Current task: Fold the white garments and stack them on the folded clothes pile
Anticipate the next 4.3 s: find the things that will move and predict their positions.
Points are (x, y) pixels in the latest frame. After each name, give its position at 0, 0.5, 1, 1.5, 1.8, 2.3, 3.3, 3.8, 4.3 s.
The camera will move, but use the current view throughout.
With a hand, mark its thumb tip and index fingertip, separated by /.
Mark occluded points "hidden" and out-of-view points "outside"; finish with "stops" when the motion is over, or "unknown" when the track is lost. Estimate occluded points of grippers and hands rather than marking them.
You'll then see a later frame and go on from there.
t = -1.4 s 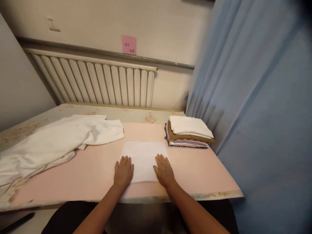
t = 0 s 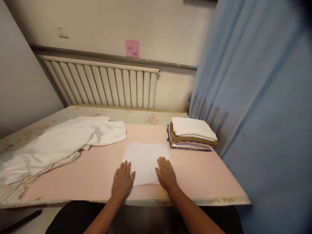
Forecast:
folded white garment: (145, 163) (145, 163) (146, 164) (145, 165) (145, 171) stops
left hand: (133, 172)/(130, 164) (123, 164)/(121, 165) (124, 167)/(120, 171) (123, 174)/(122, 175) (123, 181)/(120, 182) (121, 191)/(119, 189) (141, 173)/(141, 164) stops
right hand: (158, 168)/(157, 160) (159, 167)/(158, 160) (173, 165)/(173, 161) (168, 173)/(170, 174) (172, 178)/(173, 178) (173, 181)/(173, 180) (174, 182)/(174, 180) (177, 185)/(176, 182) (164, 170)/(162, 162)

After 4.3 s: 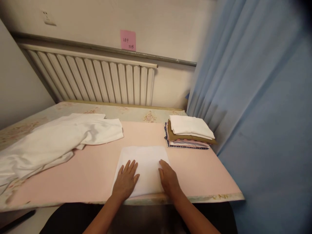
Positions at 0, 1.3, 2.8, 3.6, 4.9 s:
folded white garment: (145, 170) (145, 170) (145, 172) (143, 170) (195, 116)
left hand: (137, 174)/(138, 163) (134, 155)/(130, 148) (120, 169)/(118, 164) (124, 163)/(123, 167) (179, 111)/(179, 108)
right hand: (162, 169)/(159, 162) (152, 168)/(151, 160) (172, 165)/(170, 159) (164, 163)/(165, 164) unknown

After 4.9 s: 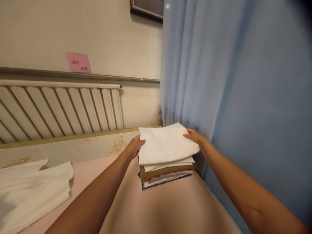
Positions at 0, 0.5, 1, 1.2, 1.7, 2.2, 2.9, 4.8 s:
folded white garment: (167, 144) (166, 152) (164, 152) (164, 151) (168, 157) stops
white long-sleeved shirt: (29, 193) (29, 193) (29, 193) (29, 193) (29, 193) (29, 193) (29, 193) outside
left hand: (147, 142)/(148, 135) (149, 151)/(148, 148) (150, 155)/(148, 154) (149, 157)/(146, 152) (139, 171)/(138, 172) outside outside unknown

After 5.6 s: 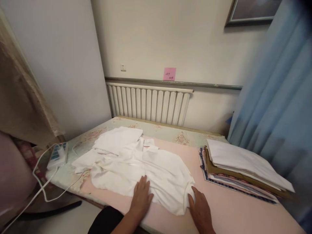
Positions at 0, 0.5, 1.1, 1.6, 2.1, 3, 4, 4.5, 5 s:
white long-sleeved shirt: (149, 174) (147, 176) (155, 177) (162, 178) (163, 179) (165, 184) (167, 181) (244, 194) (205, 165)
left hand: (148, 193)/(149, 182) (106, 176)/(96, 173) (142, 182)/(142, 179) (167, 218)/(173, 211) (139, 205)/(147, 193) (154, 193)/(156, 197) (188, 215)/(187, 190) (213, 218)/(207, 179) (187, 198)/(189, 193)
right hand: (190, 194)/(192, 188) (190, 195)/(190, 188) (190, 195)/(190, 189) (191, 195)/(191, 188) (197, 197)/(197, 191) (181, 211)/(178, 214) (204, 211)/(197, 205) unknown

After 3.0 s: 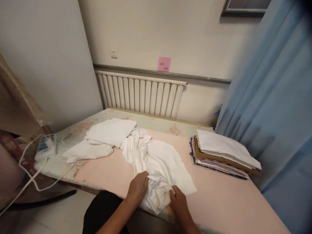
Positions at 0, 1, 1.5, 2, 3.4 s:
white long-sleeved shirt: (157, 170) (158, 167) (220, 171) (190, 146) (162, 159)
left hand: (147, 177)/(148, 180) (176, 191)/(176, 171) (196, 190)/(193, 161) (176, 178)/(178, 174) (152, 180)/(152, 180)
right hand: (171, 190)/(168, 193) (189, 186)/(183, 182) unknown

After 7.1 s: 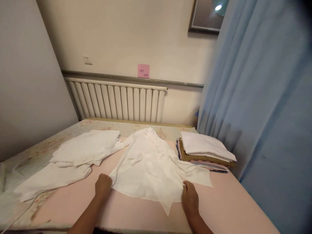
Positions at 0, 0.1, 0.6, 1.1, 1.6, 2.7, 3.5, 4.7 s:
white long-sleeved shirt: (149, 168) (149, 170) (150, 177) stops
right hand: (186, 186)/(183, 183) (186, 185)/(183, 184) (194, 190)/(191, 190) (193, 191)/(192, 190) stops

